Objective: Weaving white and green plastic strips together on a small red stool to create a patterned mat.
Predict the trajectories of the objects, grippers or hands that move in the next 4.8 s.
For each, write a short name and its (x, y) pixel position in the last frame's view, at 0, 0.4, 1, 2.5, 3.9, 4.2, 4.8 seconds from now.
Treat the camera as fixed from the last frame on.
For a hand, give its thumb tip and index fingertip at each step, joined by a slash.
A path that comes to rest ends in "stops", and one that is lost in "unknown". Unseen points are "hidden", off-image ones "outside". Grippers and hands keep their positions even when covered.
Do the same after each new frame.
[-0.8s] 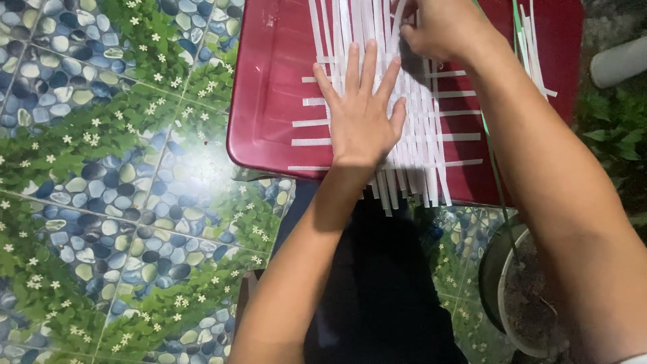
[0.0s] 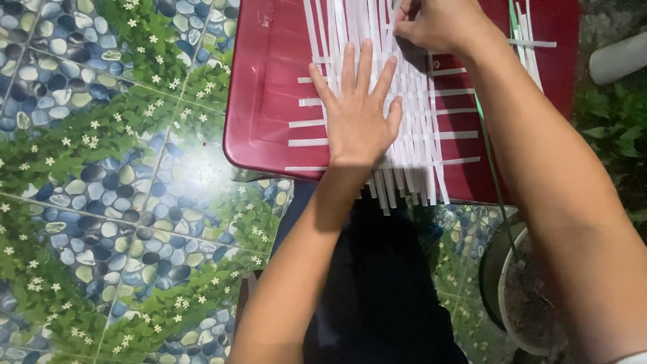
white plastic strip: (475, 38) (481, 34) (473, 34) (488, 41) (487, 31) (484, 31) (476, 28)
left hand: (402, 98)/(394, 52) (403, 98)/(395, 53) (403, 98)/(395, 54) (404, 97)/(398, 53) (398, 58)/(385, 12) stops
right hand: (398, 26)/(399, 31) (400, 27)/(401, 27) (459, 31)/(457, 11) (396, 31)/(395, 16) (397, 22)/(399, 10) (399, 24)/(397, 21) (396, 30)/(402, 28)

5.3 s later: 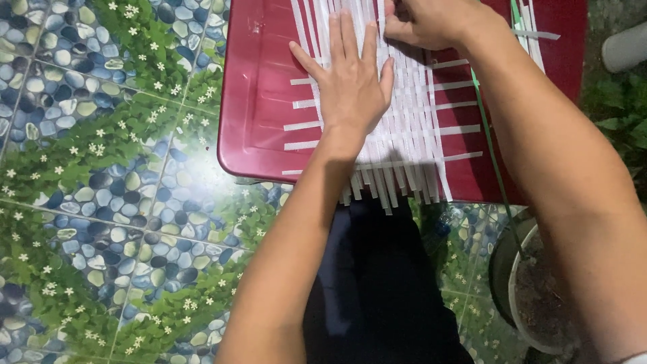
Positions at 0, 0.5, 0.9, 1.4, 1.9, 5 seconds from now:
white plastic strip: (475, 24) (472, 32) (470, 36) (469, 35) (461, 34) (443, 32)
right hand: (388, 25)/(396, 28) (387, 20)/(393, 22) (382, 18)/(416, 23) (382, 18)/(419, 25) (474, 39)/(472, 31) unknown

